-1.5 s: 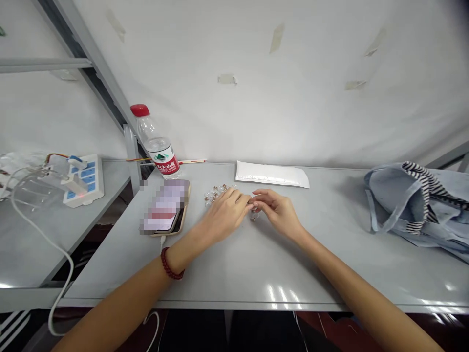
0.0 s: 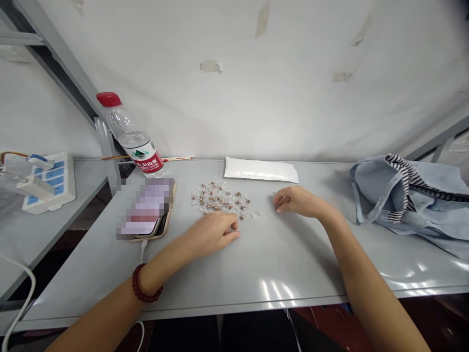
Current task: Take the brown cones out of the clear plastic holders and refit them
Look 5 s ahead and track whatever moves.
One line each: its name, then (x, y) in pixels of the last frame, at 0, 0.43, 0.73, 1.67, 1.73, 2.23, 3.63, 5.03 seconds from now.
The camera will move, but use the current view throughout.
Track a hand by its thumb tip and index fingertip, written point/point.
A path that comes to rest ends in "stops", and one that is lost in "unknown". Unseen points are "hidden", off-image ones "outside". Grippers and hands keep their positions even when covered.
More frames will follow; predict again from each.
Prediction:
small brown cone: hidden hidden (243, 218) hidden hidden hidden (245, 238) (245, 238)
left hand: (236, 233)/(233, 236) (240, 233)/(237, 229) (248, 228)/(247, 219) (242, 236)/(242, 239) (242, 237)/(243, 241) (242, 237)/(247, 236) (248, 226)/(240, 219) (237, 223)/(240, 227)
right hand: (280, 210)/(276, 209) (271, 207)/(270, 208) (263, 217)/(259, 212) (256, 207)/(253, 202) (255, 210)/(251, 206) (256, 234)/(253, 214) (260, 218)/(264, 215) (265, 206)/(263, 208)

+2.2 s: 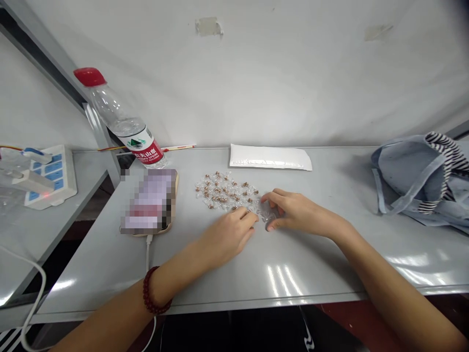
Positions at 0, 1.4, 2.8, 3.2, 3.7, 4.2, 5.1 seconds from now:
left hand: (251, 231)/(256, 229) (256, 219)/(247, 211) (245, 217)/(249, 221) (262, 234)/(265, 228) (261, 230)/(264, 231) (250, 205)/(250, 199) (259, 236)/(255, 225)
right hand: (266, 227)/(262, 206) (270, 209)/(274, 206) (276, 197)/(273, 199) (271, 202)/(270, 202) (261, 199)/(256, 198) (262, 203)/(256, 199) (272, 197)/(270, 196)

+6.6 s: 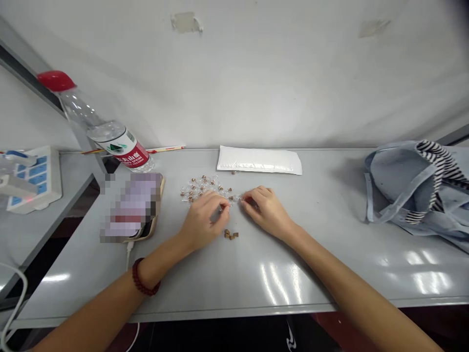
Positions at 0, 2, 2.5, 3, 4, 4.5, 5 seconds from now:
left hand: (226, 206)/(229, 211) (238, 237)/(238, 236) (236, 235)/(235, 234) (236, 234)/(236, 233) stops

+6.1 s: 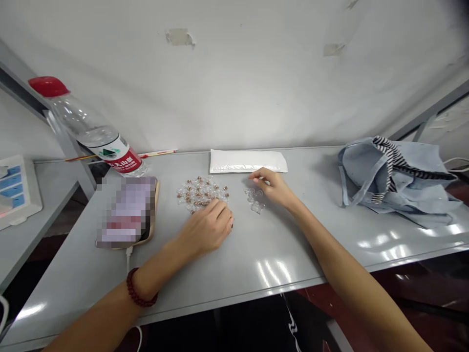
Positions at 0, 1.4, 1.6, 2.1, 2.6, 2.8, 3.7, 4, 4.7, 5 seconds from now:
left hand: (230, 219)/(228, 224) (219, 213)/(228, 219) (221, 213)/(230, 216) (227, 211)/(230, 206) (227, 211)/(224, 222) (229, 219)/(224, 230) (235, 228)/(234, 227) (234, 224)/(233, 224) (215, 203)/(217, 206) (227, 212)/(224, 210)
right hand: (257, 179)/(251, 180) (231, 187)/(222, 191) (237, 185)/(226, 180) (233, 189)/(229, 189) (226, 203)/(226, 207) (232, 191)/(232, 195) (247, 204)/(242, 197) (236, 198)/(230, 194) (237, 197)/(220, 193) (227, 198)/(228, 202)

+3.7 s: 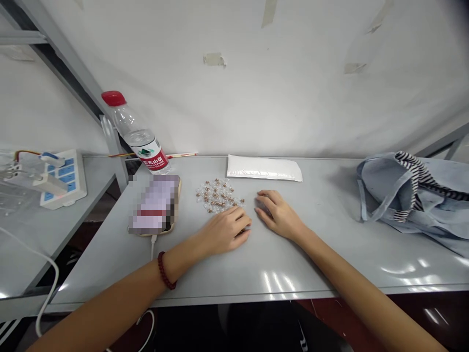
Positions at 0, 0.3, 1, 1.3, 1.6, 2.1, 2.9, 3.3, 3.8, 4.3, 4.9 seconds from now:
small clear plastic holder: hidden hidden hidden (242, 206) (241, 210) (243, 213) (244, 217) (263, 195) hidden hidden hidden
left hand: (247, 230)/(247, 229) (248, 226)/(246, 226) (231, 204)/(233, 207) (242, 213)/(238, 211) (240, 215)/(239, 216) (241, 216)/(239, 220) (240, 228)/(237, 228) (233, 220)/(235, 222) (232, 227)/(238, 228) (243, 214)/(244, 212) (241, 222)/(240, 224)
right hand: (260, 209)/(255, 201) (250, 201)/(244, 197) (251, 201)/(235, 195) (244, 200)/(244, 204) (241, 208)/(244, 208) (243, 211)/(246, 210) (253, 212)/(251, 214) (268, 195)/(264, 197) (268, 195)/(263, 198) (241, 219)/(239, 220) (261, 195)/(260, 199)

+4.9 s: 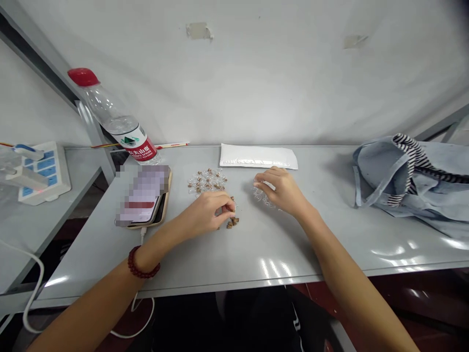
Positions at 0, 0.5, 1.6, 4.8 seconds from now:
left hand: (235, 211)/(233, 212) (228, 203)/(229, 198) (229, 204)/(222, 205) (219, 181)/(222, 176)
right hand: (255, 183)/(254, 187) (256, 184)/(255, 186) (236, 202)/(231, 205) (224, 200)/(218, 201)

